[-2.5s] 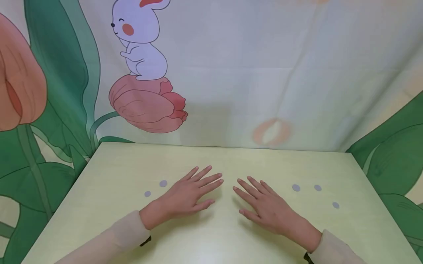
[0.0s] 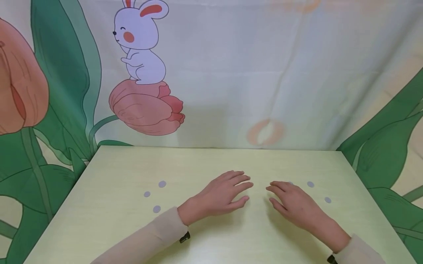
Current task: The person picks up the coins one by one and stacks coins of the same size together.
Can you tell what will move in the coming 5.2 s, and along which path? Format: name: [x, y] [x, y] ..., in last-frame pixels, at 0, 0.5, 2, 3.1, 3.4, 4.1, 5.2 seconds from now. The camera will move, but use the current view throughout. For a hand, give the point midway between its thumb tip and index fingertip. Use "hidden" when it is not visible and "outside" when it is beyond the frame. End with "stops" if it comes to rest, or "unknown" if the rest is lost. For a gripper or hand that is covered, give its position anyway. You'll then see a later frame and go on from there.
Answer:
left hand: [241, 184] [248, 183] [258, 176] [270, 174] [272, 175] [270, 176] [275, 177]
right hand: [258, 187] [263, 186] [276, 181] [281, 179] stops

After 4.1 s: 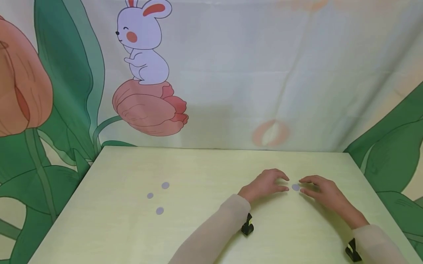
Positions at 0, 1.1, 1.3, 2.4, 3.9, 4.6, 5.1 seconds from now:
large round silver coin: [296, 187] [295, 187] [295, 187] [294, 186] [293, 188] [288, 188] [286, 187]
right hand: [286, 180] [284, 180] [283, 181] [283, 180] [282, 182] [277, 183] [275, 182]

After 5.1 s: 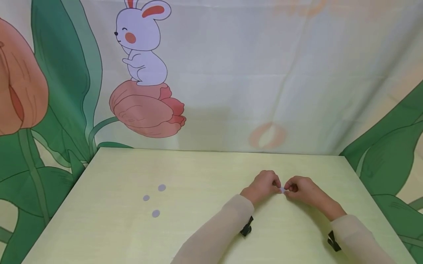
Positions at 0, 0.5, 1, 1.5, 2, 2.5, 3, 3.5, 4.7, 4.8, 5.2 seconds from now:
large round silver coin: [283, 190] [281, 189] [279, 189] [276, 189] [275, 190] [274, 189] [272, 190] [264, 189] [256, 189] stops
left hand: [268, 183] [267, 182] [265, 183] [263, 183] [262, 183] [261, 183] [258, 183] [252, 183] [243, 182] [242, 182] [240, 182]
right hand: [273, 185] [271, 184] [270, 184] [267, 185] [267, 184] [265, 184] [262, 184] [256, 184] [249, 184] [248, 184] [245, 184]

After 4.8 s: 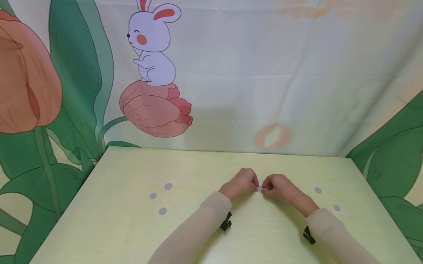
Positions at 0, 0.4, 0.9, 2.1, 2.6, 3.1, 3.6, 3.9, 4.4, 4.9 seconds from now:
large round silver coin: [260, 189] [258, 189] [254, 188] [250, 187] [248, 187] [245, 187] [242, 187] stops
left hand: [247, 182] [245, 182] [242, 182] [239, 182] [237, 182] [235, 182] stops
right hand: [253, 184] [251, 184] [248, 183] [244, 182] [243, 183] [240, 182] stops

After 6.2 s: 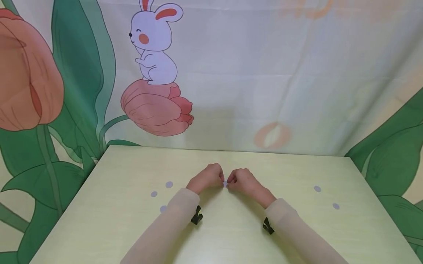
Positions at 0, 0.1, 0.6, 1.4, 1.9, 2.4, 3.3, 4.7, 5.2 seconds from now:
left hand: [217, 179] [217, 179] [215, 180] [216, 178] [216, 179] [216, 178] [216, 179] [187, 170] [166, 173]

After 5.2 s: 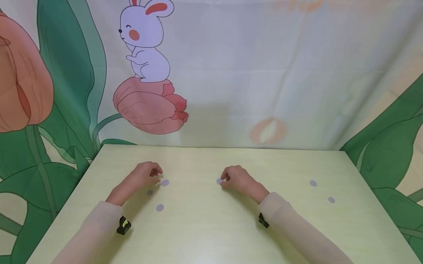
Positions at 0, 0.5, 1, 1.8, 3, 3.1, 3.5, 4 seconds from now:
large round silver coin: [165, 183] [165, 183] [165, 183] [165, 182] [168, 182] [169, 182] [171, 182] [178, 181]
left hand: [162, 172] [165, 176] [166, 177] [166, 178] [167, 178] [168, 178] [171, 178] [176, 177]

